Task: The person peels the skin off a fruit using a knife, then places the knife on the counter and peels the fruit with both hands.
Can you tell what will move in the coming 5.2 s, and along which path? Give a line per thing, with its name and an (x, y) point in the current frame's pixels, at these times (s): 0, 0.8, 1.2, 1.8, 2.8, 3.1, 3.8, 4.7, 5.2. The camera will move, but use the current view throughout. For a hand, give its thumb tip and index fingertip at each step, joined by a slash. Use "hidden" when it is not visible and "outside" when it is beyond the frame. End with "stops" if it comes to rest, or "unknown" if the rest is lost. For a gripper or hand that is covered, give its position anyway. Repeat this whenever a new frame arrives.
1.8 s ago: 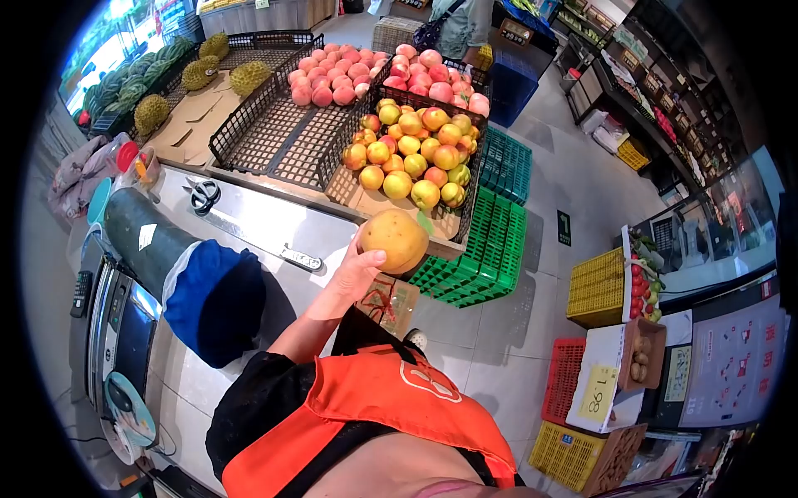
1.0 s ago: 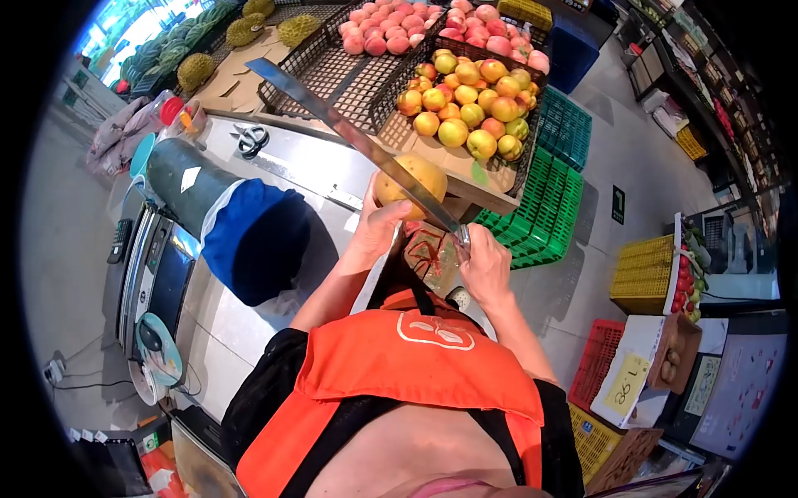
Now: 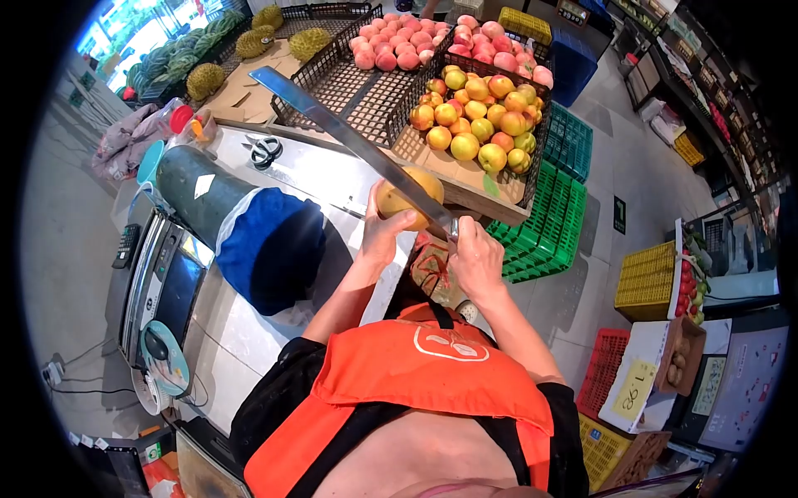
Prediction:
round yellow-brown pear: (410, 198) (388, 200) (370, 212) (357, 223) (357, 209) (354, 196) (363, 182) (358, 195) (358, 197)
long steel knife: (364, 149) (353, 144) (345, 159) (382, 172) (380, 172) (379, 171) hidden (336, 145) (338, 151)
left hand: (415, 215)/(397, 177) (396, 210)/(378, 184) (373, 220)/(362, 199) (351, 229)/(352, 211) (342, 216)/(353, 203) (336, 201)/(352, 186) (355, 189)/(357, 174) (363, 200)/(342, 187) (364, 201)/(341, 193)
right hand: (461, 240)/(464, 235) (440, 227)/(433, 180) (423, 230)/(412, 191) (397, 215)/(399, 202) (403, 219)/(399, 189) (402, 215)/(392, 194) (400, 198)/(402, 189) (396, 221)/(398, 209) (392, 218)/(393, 209)

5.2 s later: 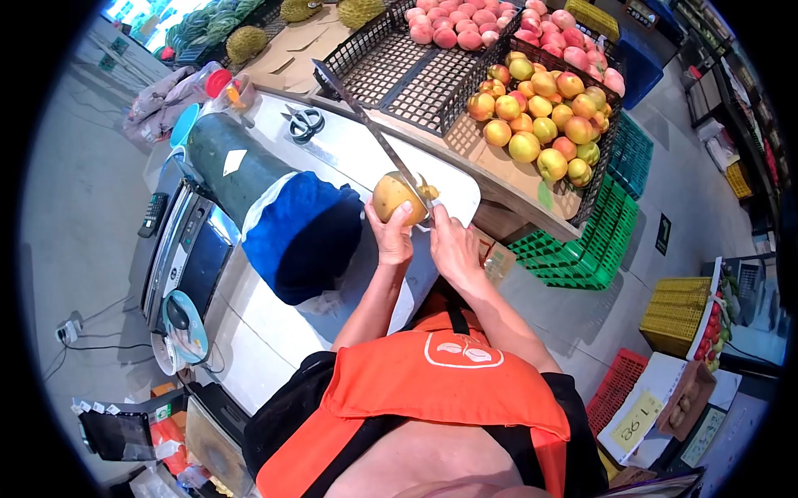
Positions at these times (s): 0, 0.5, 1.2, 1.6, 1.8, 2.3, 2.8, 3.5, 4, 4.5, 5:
round yellow-brown pear: (400, 198) (401, 202) (391, 197) (405, 193) (410, 201) (416, 216) (414, 215) (407, 210) (402, 205) (385, 202) (390, 200)
long steel knife: (383, 143) (384, 143) (411, 144) (386, 162) (372, 174) (373, 188) (373, 165) (396, 155) (408, 150) (411, 153) (416, 149)
left hand: (406, 205)/(383, 189) (402, 204)/(387, 192) (371, 206)/(392, 184) (424, 215)/(391, 173) (422, 215)/(400, 180) (419, 219)/(410, 197) (421, 214)/(408, 195) (418, 218)/(396, 190) (408, 220)/(390, 184) (360, 207)/(378, 189) (363, 201)/(386, 186)
right hand: (435, 226)/(438, 216) (435, 212)/(432, 181) (435, 198)/(446, 191) (452, 216)/(455, 205) (452, 232)/(454, 217) (457, 238)/(458, 227) (448, 227)/(451, 217) (438, 218)/(435, 189) (434, 201)/(437, 185) (432, 202)/(439, 175) (432, 202)/(445, 191)

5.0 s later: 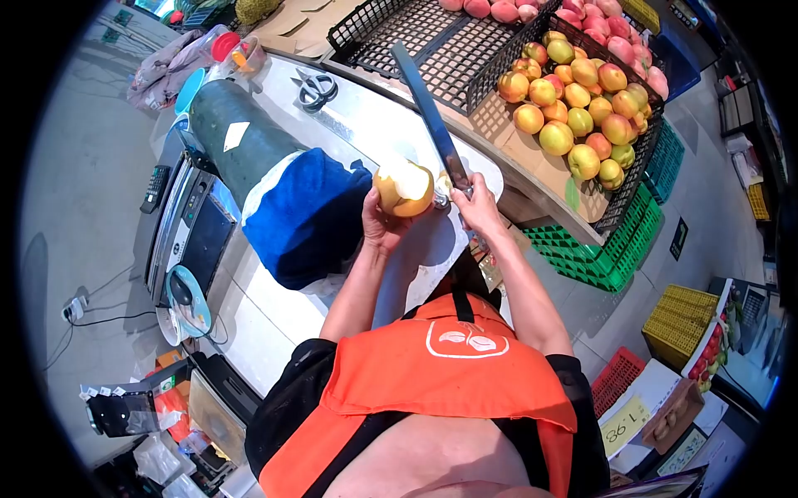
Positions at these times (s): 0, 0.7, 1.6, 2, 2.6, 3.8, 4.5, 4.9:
round yellow-brown pear: (404, 188) (414, 179) (414, 193) (420, 198) (415, 197) (400, 197) (411, 184) (419, 197)
long steel knife: (438, 131) (445, 135) (389, 140) (393, 147) (405, 136) (437, 136) (387, 143) (402, 156)
left hand: (374, 189)/(401, 171) (385, 179)/(409, 162) (400, 204)/(405, 174) (401, 206)/(413, 182) (399, 204)/(405, 178) (372, 197)/(398, 182) (400, 193)/(404, 164) (409, 211)/(414, 172)
right hand: (451, 192)/(466, 179) (450, 186)/(453, 175) (460, 221)/(458, 195) (464, 230)/(462, 201) (446, 211)/(448, 179) (452, 192)/(453, 176) (457, 220)/(458, 198) (460, 244)/(462, 224)

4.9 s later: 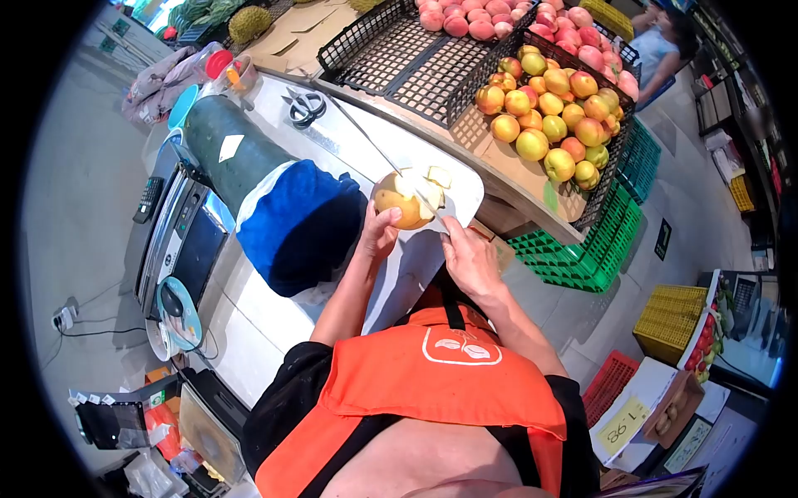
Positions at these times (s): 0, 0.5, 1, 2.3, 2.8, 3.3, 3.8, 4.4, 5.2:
round yellow-brown pear: (405, 199) (427, 220) (422, 238) (430, 232) (430, 234) (433, 237) (433, 238) (423, 242) (424, 228)
long steel knife: (389, 162) (407, 166) (394, 184) (462, 127) (475, 130) (504, 131) (543, 136) (681, 464) (657, 446)
white pear slice: hidden hidden hidden (450, 238) (451, 242) (456, 243) (458, 241) (515, 495) (538, 435)
left hand: (396, 211)/(399, 177) (416, 228)/(430, 194) (402, 244)/(427, 209) (413, 236)/(439, 204) (415, 243)/(438, 205) (418, 243)/(440, 206) (415, 246)/(439, 209) (398, 253)/(423, 211) (441, 279)/(385, 183)
right hand: (445, 242)/(446, 223) (457, 256)/(468, 217) (465, 276)/(468, 234) (461, 249)/(470, 236) (464, 252)/(469, 240) (472, 245)/(476, 234) (485, 242)/(489, 236) (540, 458)/(560, 451) (547, 437)/(562, 408)

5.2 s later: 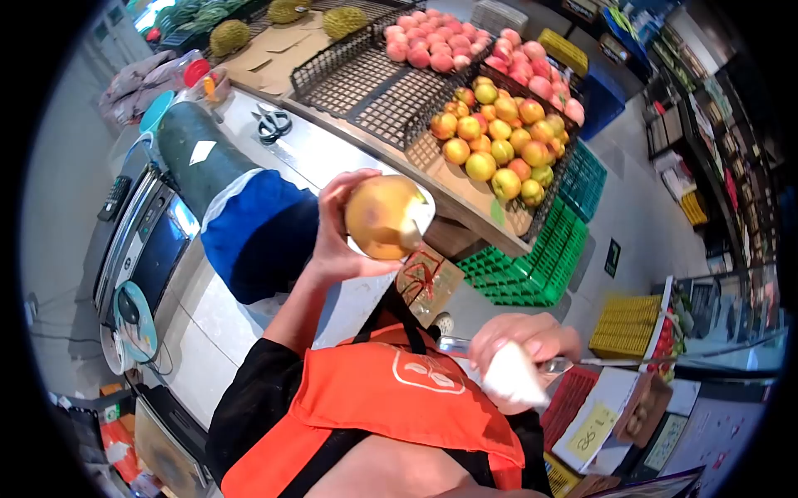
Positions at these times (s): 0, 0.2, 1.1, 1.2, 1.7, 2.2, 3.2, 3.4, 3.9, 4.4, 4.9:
round yellow-brown pear: (387, 217) (392, 217) (369, 200) (369, 201) (379, 205) (376, 202) (357, 184) (362, 185) (341, 192) (342, 187) (366, 195)
long steel knife: (636, 362) (641, 316) (632, 304) (630, 302) (620, 301) (619, 307) (619, 303) (614, 303) (618, 327) (623, 334) (626, 351)
white pear slice: (514, 377) (536, 321) (526, 304) (524, 304) (514, 304) (514, 306) (509, 304) (502, 306) (486, 335) (485, 336) (484, 365)
left hand: (401, 266)/(355, 174) (407, 258)/(372, 195) (306, 199)/(383, 177) (305, 198)/(384, 177) (318, 202)/(382, 183) (347, 219)/(365, 183) (308, 192)/(370, 179) (317, 192)/(370, 178) (318, 191)/(375, 181) (305, 193)/(361, 171) (338, 207)/(359, 180)
right hand: (523, 377)/(530, 347) (529, 323)/(534, 306) (508, 317)/(532, 300) (509, 316)/(532, 299) (503, 314)/(526, 295) (500, 318)/(526, 304) (499, 313)/(523, 297) (496, 314)/(518, 297) (503, 329)/(499, 317) (493, 328)/(500, 321) (488, 362)/(500, 339)

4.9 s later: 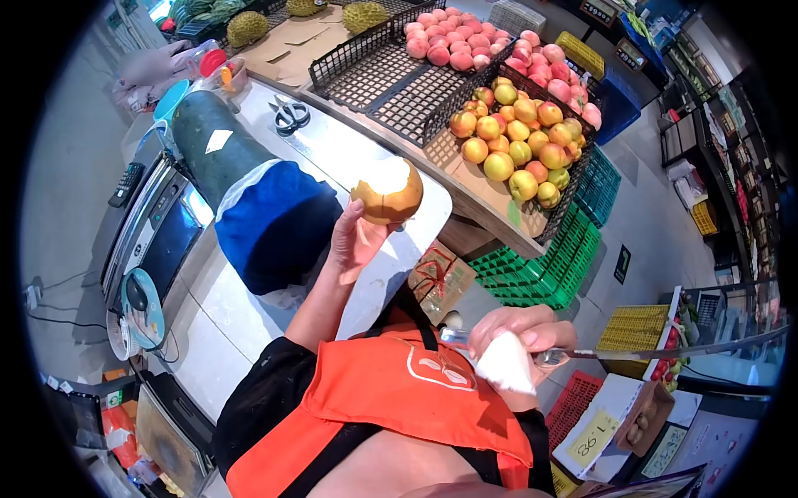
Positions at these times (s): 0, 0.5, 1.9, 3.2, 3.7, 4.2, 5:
round yellow-brown pear: (388, 190) (373, 189) (350, 205) (360, 187) (375, 194) (372, 202) (368, 206)
long steel knife: (642, 355) (638, 430) (408, 146) (434, 174) (440, 179) (406, 209) (378, 166)
white pear slice: (506, 365) (489, 469) hidden hidden hidden hidden hidden
left hand: (360, 201)/(380, 174) (347, 202)/(363, 177) (328, 215)/(342, 198) (334, 195)/(371, 180) (371, 213)/(370, 183) (389, 222)/(356, 190) (388, 227)/(351, 192)
right hand: (510, 361)/(523, 339) (524, 453)/(510, 443) (410, 207)/(413, 204) (435, 245)/(441, 233) (442, 262)/(451, 246) (418, 261)/(425, 235) (414, 257)/(419, 233)

